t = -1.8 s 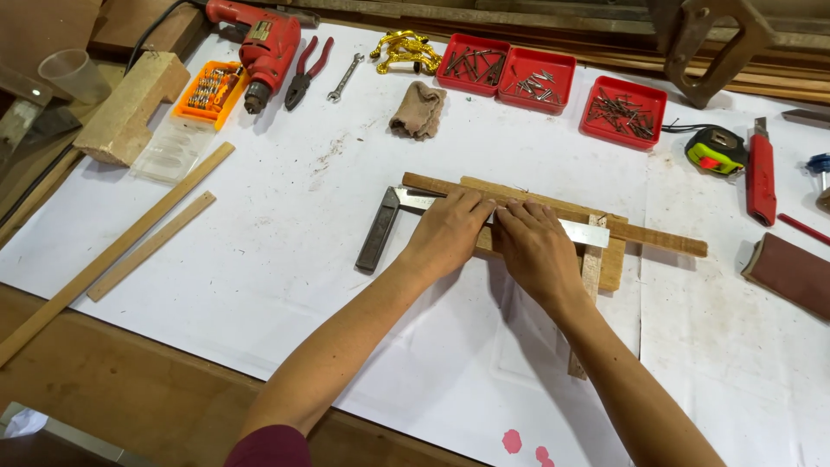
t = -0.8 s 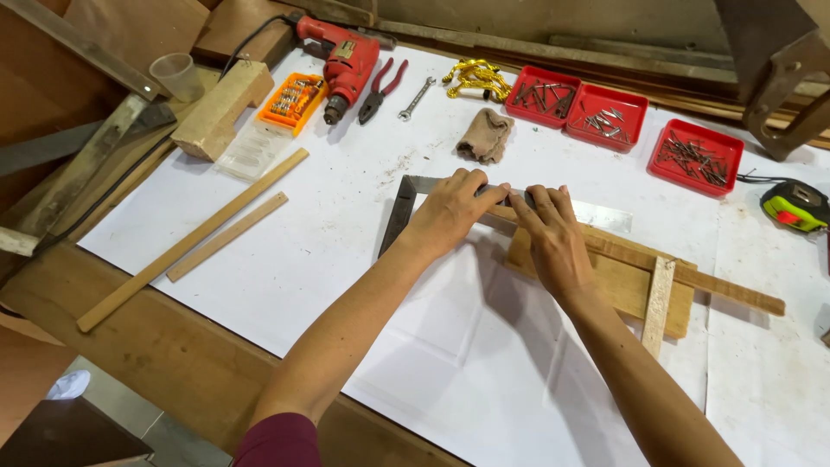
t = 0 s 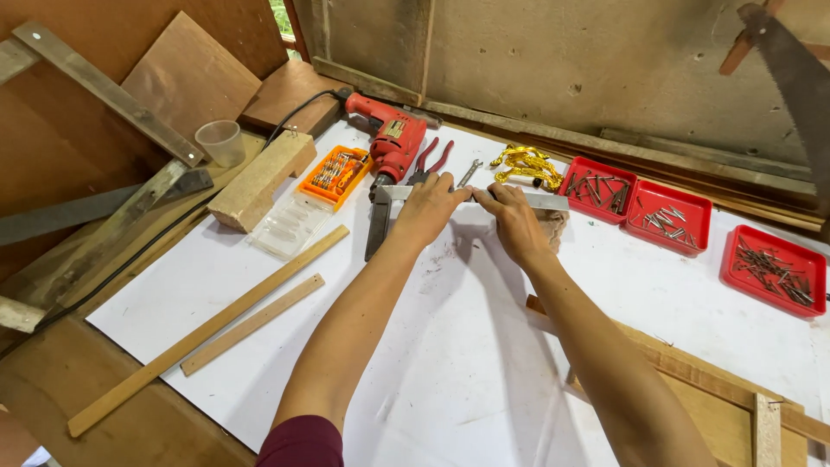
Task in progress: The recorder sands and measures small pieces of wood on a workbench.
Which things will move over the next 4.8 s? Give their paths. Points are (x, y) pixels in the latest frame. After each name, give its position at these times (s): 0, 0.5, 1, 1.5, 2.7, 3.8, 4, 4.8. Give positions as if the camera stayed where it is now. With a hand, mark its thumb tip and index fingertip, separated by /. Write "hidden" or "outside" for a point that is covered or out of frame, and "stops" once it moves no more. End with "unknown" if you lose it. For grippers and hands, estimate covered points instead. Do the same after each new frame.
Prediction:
metal try square: (467, 196) (475, 199) (471, 206) (472, 218) stops
short pale wooden strip: (253, 324) (253, 324) (253, 324) (253, 324) (279, 321) (509, 362) (549, 381) (627, 416)
left hand: (453, 202)/(470, 191) (458, 205)/(471, 191) (447, 223)/(466, 202) (411, 298)/(413, 280) (274, 327)/(273, 323) (498, 366)/(495, 358) (540, 382)/(532, 374) (629, 427)/(616, 401)
right hand: (504, 212)/(472, 187) (493, 220)/(477, 192) (493, 229)/(485, 204) (419, 301)/(410, 267) (303, 316)/(285, 310) (537, 364)/(513, 350) (578, 386)/(551, 363) (650, 416)/(649, 386)

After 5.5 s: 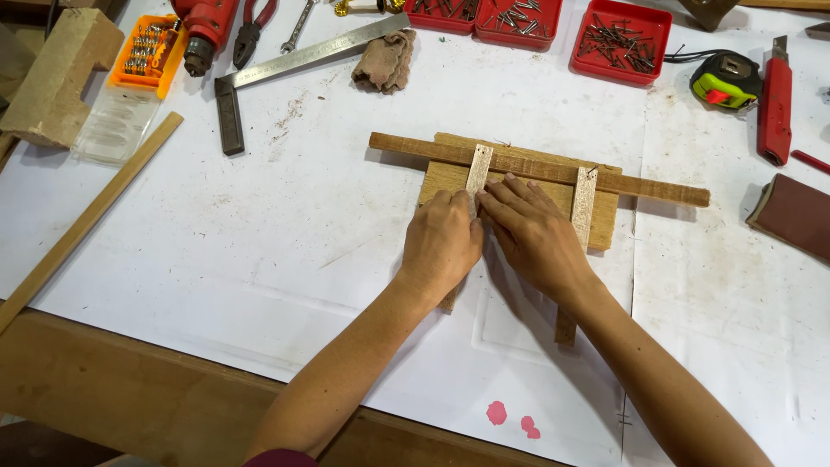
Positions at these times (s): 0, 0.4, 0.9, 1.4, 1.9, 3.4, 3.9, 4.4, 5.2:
short pale wooden strip: (469, 211) (471, 212) (473, 212) (475, 216) (475, 219) (506, 245) stops
left hand: (475, 223)/(463, 196) (477, 223)/(465, 198) (479, 224)/(466, 197) (480, 226)/(467, 199) (480, 229)/(465, 200) (508, 242)/(505, 211) (563, 254)/(569, 218) (676, 270)/(692, 230) (775, 270)/(804, 233)
right hand: (488, 225)/(481, 192) (488, 226)/(482, 194) (490, 227)/(484, 195) (491, 228)/(487, 196) (490, 230)/(486, 198) (524, 247)/(521, 212) (583, 264)/(586, 225) (694, 283)/(713, 240) (798, 289)/outside

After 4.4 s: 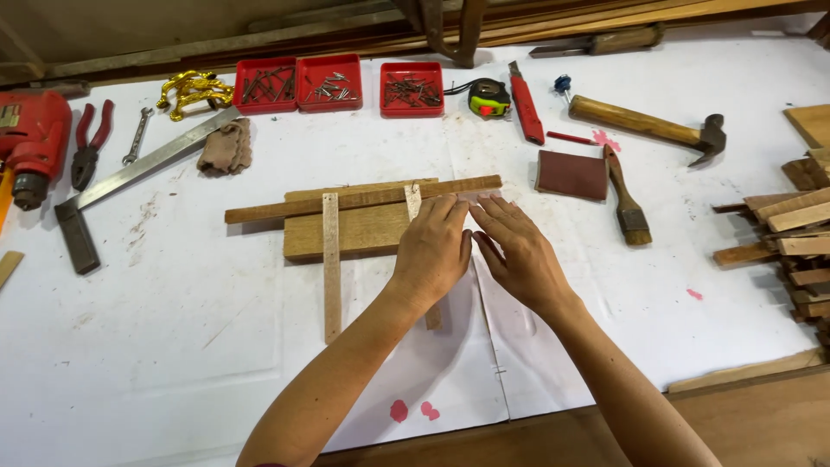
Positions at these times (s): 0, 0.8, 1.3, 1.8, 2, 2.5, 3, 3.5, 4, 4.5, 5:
small metal nail: hidden hidden hidden hidden hidden hidden hidden hidden (425, 83) (508, 126) (644, 125)
left hand: (468, 234)/(464, 203) (527, 214)/(529, 185) (552, 188)/(561, 161) (517, 146)/(521, 127) (451, 111)/(458, 100) (411, 94)/(410, 92) (401, 91)/(402, 90) (389, 85)/(393, 73) (417, 84)/(410, 84) (505, 125)/(498, 121) (622, 125)/(630, 116)
right hand: (479, 238)/(473, 204) (539, 220)/(538, 184) (568, 202)/(575, 165) (530, 160)/(527, 126) (476, 127)/(469, 105) (428, 105)/(424, 97) (420, 101)/(418, 99) (415, 80)/(417, 79) (430, 92)/(431, 82) (516, 141)/(514, 126) (644, 134)/(649, 114)

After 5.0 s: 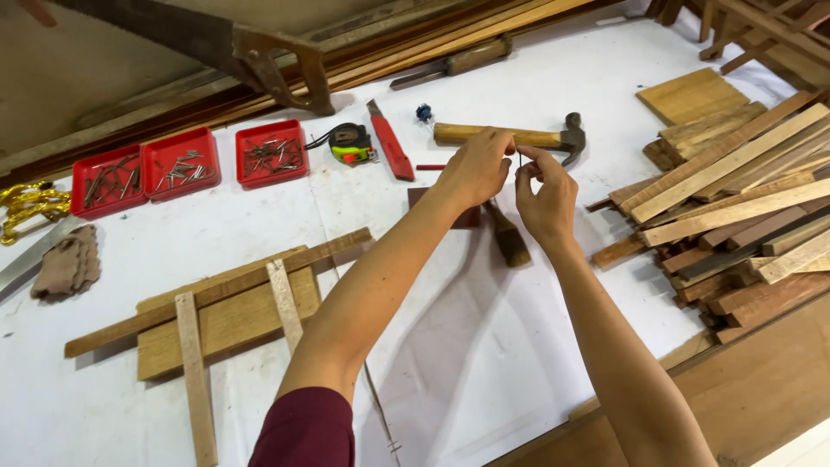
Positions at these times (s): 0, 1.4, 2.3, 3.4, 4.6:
claw hammer with wooden handle: (516, 137) (407, 160) (148, 326) (167, 322) (175, 324)
small metal nail: (520, 158) (516, 83) (184, 252) (195, 290) (205, 293)
left hand: (503, 160)/(508, 149) (469, 130)/(469, 88) (183, 295)/(163, 288) (191, 299)/(181, 291) (192, 306)/(182, 294)
right hand: (523, 167)/(522, 147) (515, 87)/(519, 73) (184, 260)/(179, 244) (205, 293)/(200, 281) (212, 289)/(210, 281)

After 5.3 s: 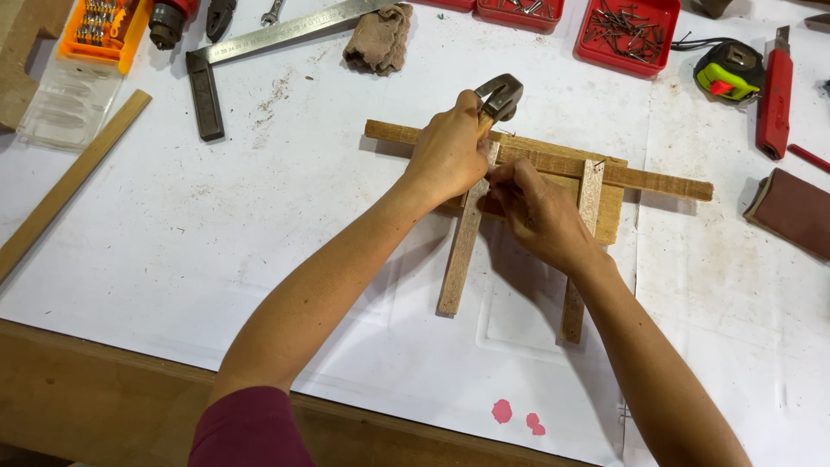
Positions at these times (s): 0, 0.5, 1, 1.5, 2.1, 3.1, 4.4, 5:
claw hammer with wooden handle: (458, 150) (466, 146) (462, 145) (463, 148) (464, 145) (430, 167) (423, 168) (424, 173)
small metal nail: (512, 161) (517, 167) (498, 142) (491, 142) (490, 139) (494, 139) stops
left hand: (481, 150)/(470, 116) (483, 145)/(481, 107) (484, 149)/(478, 109) (483, 146)/(479, 109) (482, 148)/(479, 109) (482, 140)/(465, 119) (495, 131)/(475, 117) (495, 138)/(473, 127)
right hand: (499, 193)/(496, 184) (531, 166)/(533, 158) (508, 145)/(512, 139) (503, 146)/(503, 137) (502, 147)/(503, 133) (499, 143)/(506, 130) (497, 146)/(500, 138) (498, 149)/(500, 140)

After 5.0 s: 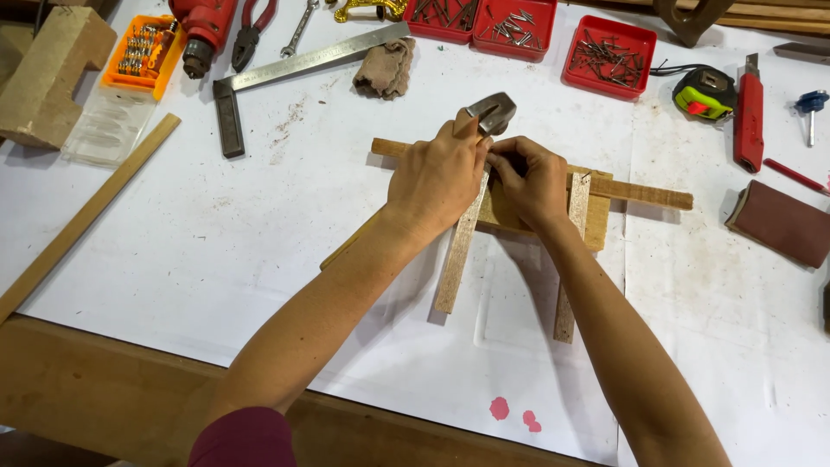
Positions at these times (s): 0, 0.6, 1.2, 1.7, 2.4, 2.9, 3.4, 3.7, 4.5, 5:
claw hammer with wooden handle: (424, 175) (428, 174) (422, 178) (427, 179) (430, 176) (427, 176) (438, 170) (440, 166) (439, 166) (438, 156)
left hand: (487, 142)/(468, 134) (486, 139)/(468, 132) (478, 146)/(463, 141) (479, 146)/(464, 143) (466, 150)/(455, 139) (465, 148)/(454, 142) (477, 140)/(467, 135) (487, 138)/(475, 128) (484, 137)/(473, 142) (488, 125)/(475, 127)

